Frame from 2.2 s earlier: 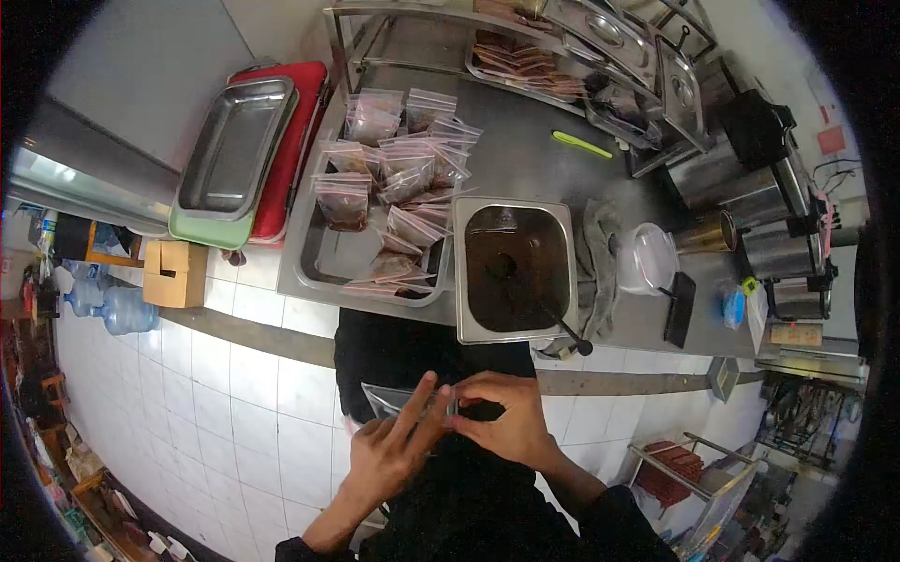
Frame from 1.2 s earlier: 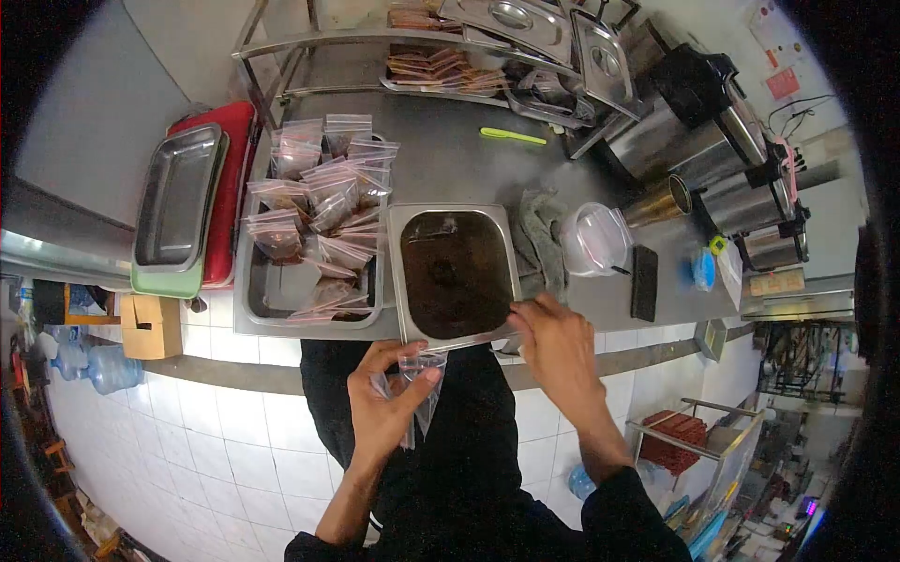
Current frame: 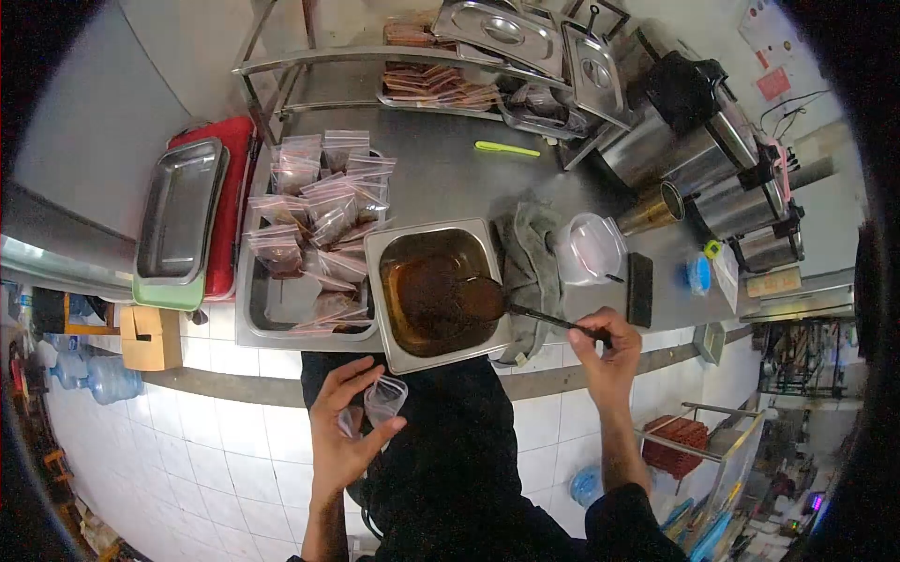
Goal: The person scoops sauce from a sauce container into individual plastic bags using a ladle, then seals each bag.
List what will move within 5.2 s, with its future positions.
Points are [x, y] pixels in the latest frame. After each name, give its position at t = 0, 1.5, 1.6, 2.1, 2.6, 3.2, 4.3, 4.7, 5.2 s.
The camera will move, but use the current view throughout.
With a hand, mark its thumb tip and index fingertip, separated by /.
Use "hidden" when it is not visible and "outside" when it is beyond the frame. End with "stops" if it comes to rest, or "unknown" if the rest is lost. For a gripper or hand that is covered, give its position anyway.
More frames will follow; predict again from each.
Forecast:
black ladle: [517, 309] [569, 281] [570, 285] [550, 308] [559, 273] [510, 272] [515, 296] [568, 273] [555, 295]
small clear zip bag: [384, 402] [468, 294] [468, 294] [463, 296] [461, 295] [352, 320] [360, 386] [425, 324] [458, 306]
bunch of empty zip bags: [349, 420] [429, 336] [429, 336] [425, 341] [425, 338] [316, 370] [330, 424] [386, 376] [422, 356]
left hand: [408, 417]/[384, 368] [495, 320]/[449, 257] [494, 320]/[449, 257] [492, 319]/[448, 258] [491, 318]/[442, 257] [384, 331]/[327, 290] [389, 401]/[328, 355] [450, 344]/[398, 292] [487, 318]/[435, 267]
right hand: [570, 333]/[579, 330] [636, 322]/[652, 317] [636, 326]/[653, 322] [620, 341]/[635, 345] [617, 326]/[633, 321] [567, 298]/[567, 288] [576, 316]/[577, 308] [627, 311]/[630, 306] [638, 334]/[648, 323]

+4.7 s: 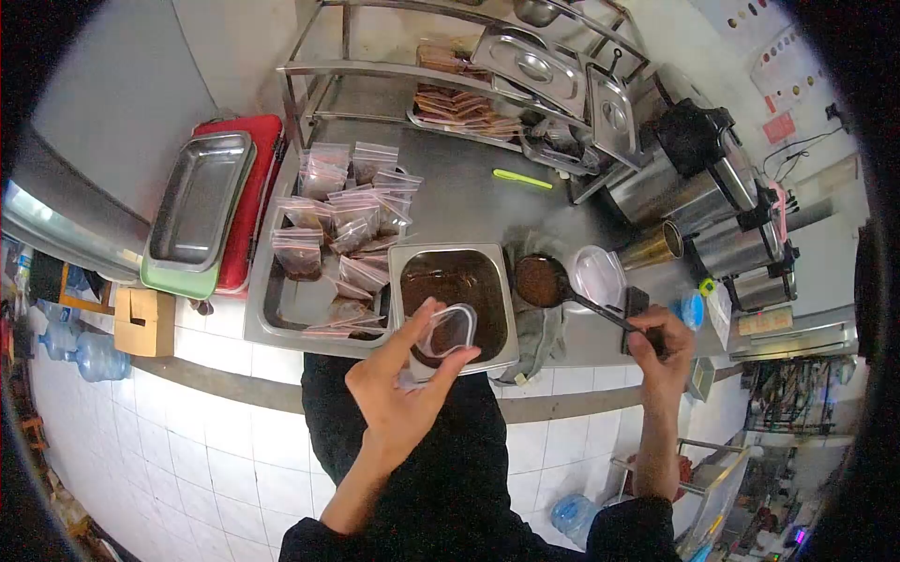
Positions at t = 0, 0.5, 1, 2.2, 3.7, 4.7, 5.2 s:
black ladle: [577, 298] [567, 316] [564, 310] hidden [478, 333] stops
small clear zip bag: [446, 334] [478, 319] [472, 318] [433, 362] [299, 310] stops
small clear zip bag: hidden hidden hidden hidden hidden [330, 414] [387, 394]
bunch of empty zip bags: [409, 378] [445, 361] [441, 366] [387, 420] [253, 418] [306, 421] [342, 444]
left hand: [471, 353]/[428, 301] [506, 332]/[465, 281] [501, 336]/[460, 285] [431, 380]/[389, 345] [200, 360]/[206, 356] [260, 355]/[270, 380] [381, 412]/[373, 403]
right hand: [628, 335]/[631, 330] [638, 353]/[648, 343] [625, 357]/[632, 347] [448, 399]/[427, 378] [273, 384]/[265, 372] [364, 426]/[354, 414] [383, 418]/[392, 406]

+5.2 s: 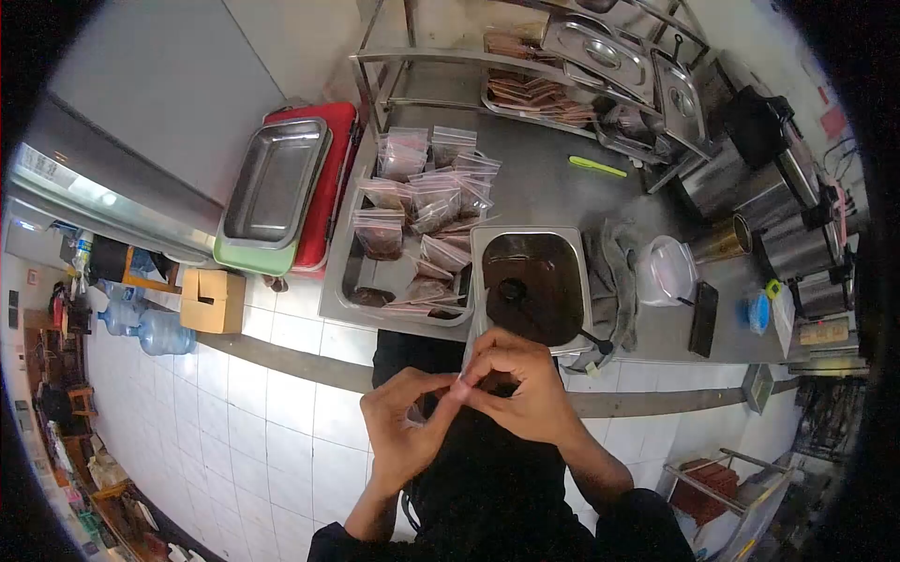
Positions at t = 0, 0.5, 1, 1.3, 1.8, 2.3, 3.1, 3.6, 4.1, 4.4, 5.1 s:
black ladle: [554, 318] [554, 318] [554, 318] [554, 318] [554, 318] [548, 316] [579, 310] [568, 301] [618, 299] [640, 281] [634, 294]
square steel sauce pan: [532, 288] [532, 288] [532, 288] [532, 288] [532, 288] [532, 288] [561, 287] [528, 290] stops
small clear zip bag: [465, 368] [467, 357] [486, 353] [484, 379] [470, 402] [478, 406] [550, 379] [487, 385] [504, 316] [522, 293] [558, 282]
bunch of empty zip bags: [415, 416] [437, 410] [411, 419] [417, 418] [402, 410] [447, 399] [521, 388] [457, 391] [471, 345] [493, 323] [526, 318]
left hand: [458, 386]/[451, 377] [457, 392]/[443, 397] [492, 406]/[470, 400] [453, 383]/[444, 378] [496, 425]/[505, 385] [494, 403]/[485, 369] [568, 381]/[550, 352] [504, 388]/[488, 353] [525, 332]/[497, 283] [547, 306]/[515, 258] [587, 298]/[550, 246]
right hand: [459, 392]/[469, 381] [475, 396]/[490, 386] [500, 382]/[511, 357] [513, 407]/[521, 370] [503, 425]/[513, 396] [580, 330]/[606, 320] [606, 329]/[608, 331] [613, 331]/[612, 333] [667, 339]/[669, 344] [694, 329]/[695, 336] [688, 345]/[701, 343]

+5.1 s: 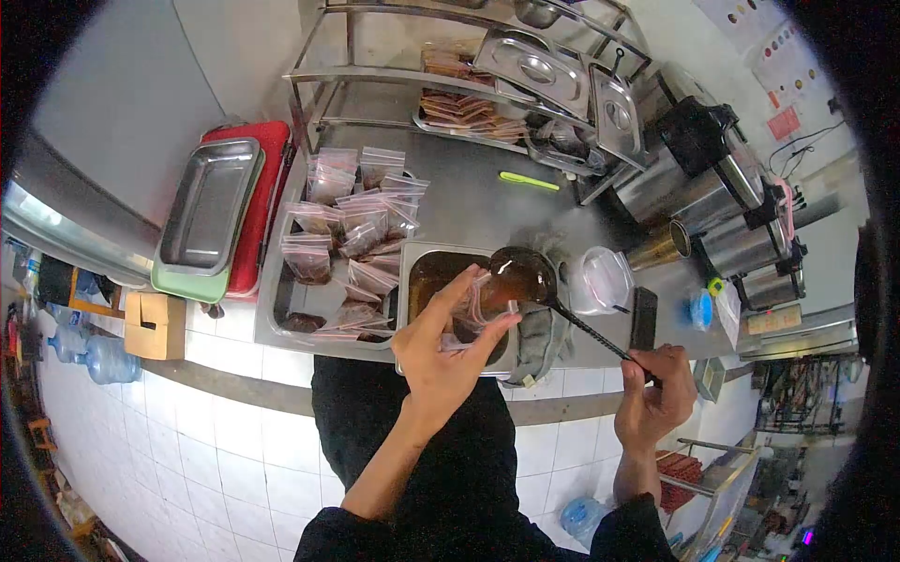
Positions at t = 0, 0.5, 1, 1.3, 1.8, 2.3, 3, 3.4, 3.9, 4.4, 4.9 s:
black ladle: [562, 311] [551, 325] [564, 296] [550, 280] [487, 296] [471, 345] [551, 322] [553, 328] [566, 290] [481, 339] [481, 339]
small clear zip bag: [481, 305] [479, 312] [479, 304] [440, 301] [325, 412] [357, 409] [462, 326] [465, 328] [464, 324] [428, 379] [380, 436]
bunch of empty zip bags: [450, 341] [448, 346] [448, 345] [407, 350] [307, 442] [331, 438] [431, 377] [433, 378] [424, 377] [386, 416] [322, 471]
left hand: [511, 318]/[471, 270] [508, 321]/[469, 273] [510, 319]/[465, 268] [466, 317]/[417, 273] [357, 415]/[295, 382] [386, 415]/[328, 379] [491, 339]/[444, 291] [493, 340]/[444, 293] [480, 341]/[433, 295] [434, 384]/[390, 356] [362, 446]/[342, 433]
right hand: [621, 358]/[634, 355] [607, 367]/[625, 364] [614, 349]/[615, 345] [598, 326]/[588, 329] [526, 324]/[519, 311] [523, 350]/[519, 343] [632, 351]/[637, 336] [626, 359]/[636, 346] [615, 334]/[611, 326] [477, 396]/[457, 371] [409, 432]/[380, 420]

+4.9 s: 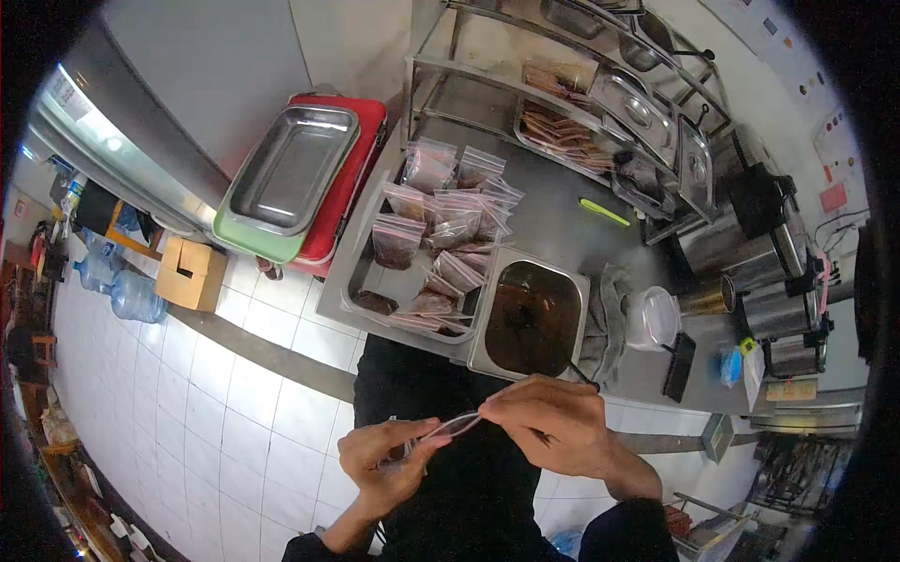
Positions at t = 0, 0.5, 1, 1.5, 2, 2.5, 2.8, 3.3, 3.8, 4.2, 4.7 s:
small clear zip bag: [450, 427] [423, 407] [370, 295] [380, 293] stops
small clear zip bag: hidden hidden hidden hidden [393, 406] [475, 379] [474, 392] [455, 387] [464, 417] [478, 422] [503, 388]
bunch of empty zip bags: [395, 454] [364, 448] [294, 334] [339, 413] [360, 407] [429, 437] [443, 444] [381, 444] [397, 430] [431, 413] [471, 391]
left hand: [443, 433]/[426, 418] [412, 410]/[409, 401] [337, 299]/[327, 284] [302, 334]/[317, 344] [328, 343]/[338, 352] [471, 414]/[458, 397] [457, 420]/[446, 427] [457, 419]/[451, 433] [483, 445]/[495, 398] [490, 443]/[483, 398] [523, 386]/[506, 361]
right hand: [499, 425]/[483, 408] [444, 409]/[427, 387] [376, 289]/[372, 282] [364, 415]/[356, 402] [432, 415]/[422, 403] [469, 416]/[477, 407] [466, 427]/[477, 418] [479, 409]/[482, 396] [495, 437]/[504, 412] [515, 419]/[533, 402] [591, 367]/[596, 359]

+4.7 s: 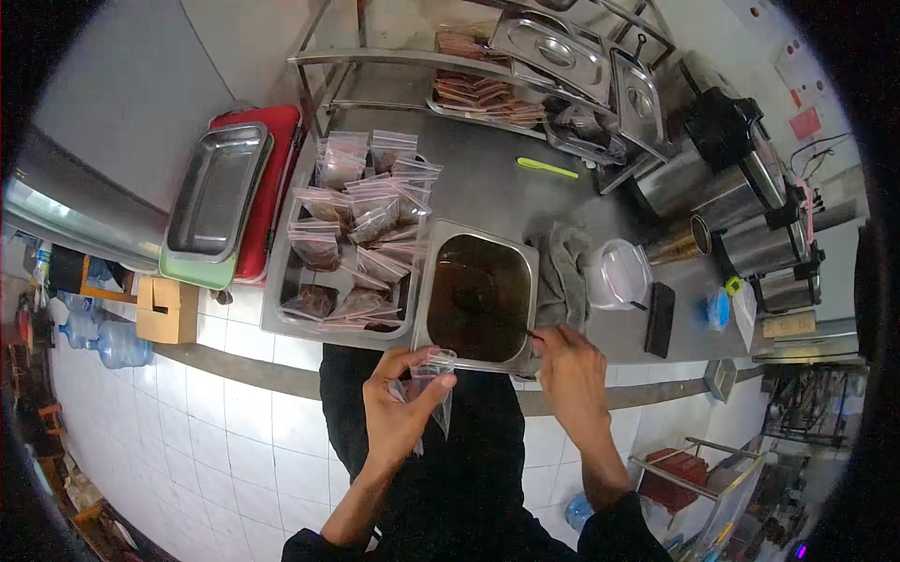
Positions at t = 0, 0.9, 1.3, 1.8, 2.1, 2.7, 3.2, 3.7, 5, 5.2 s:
black ladle: [506, 319] [526, 335] [556, 316] [589, 292] [582, 293] [576, 317] [570, 298] [520, 297] [567, 318] [567, 327]
square steel sauce pan: [477, 296] [480, 300] [459, 304] stops
small clear zip bag: [435, 384] [432, 389] [401, 382] [488, 302] [489, 300] [490, 306] [488, 303] [362, 329] [442, 347] [464, 335]
bunch of empty zip bags: [399, 392] [400, 403] [365, 406] [463, 336] [461, 338] [462, 341] [459, 342] [334, 381] [406, 391] [434, 376]
left hand: [454, 380]/[436, 354] [458, 405]/[433, 361] [437, 407]/[396, 346] [521, 324]/[480, 266] [525, 323]/[478, 262] [524, 322]/[481, 265] [524, 324]/[474, 262] [406, 347]/[343, 300] [472, 369]/[418, 312] [499, 354]/[446, 294]
right hand: [539, 345]/[544, 335] [575, 358]/[576, 355] [608, 344]/[614, 343] [650, 334]/[658, 331] [644, 341]/[658, 334] [640, 361]/[655, 365] [618, 349]/[629, 343] [569, 320]/[570, 310] [633, 343]/[640, 336] [646, 356]/[658, 348]

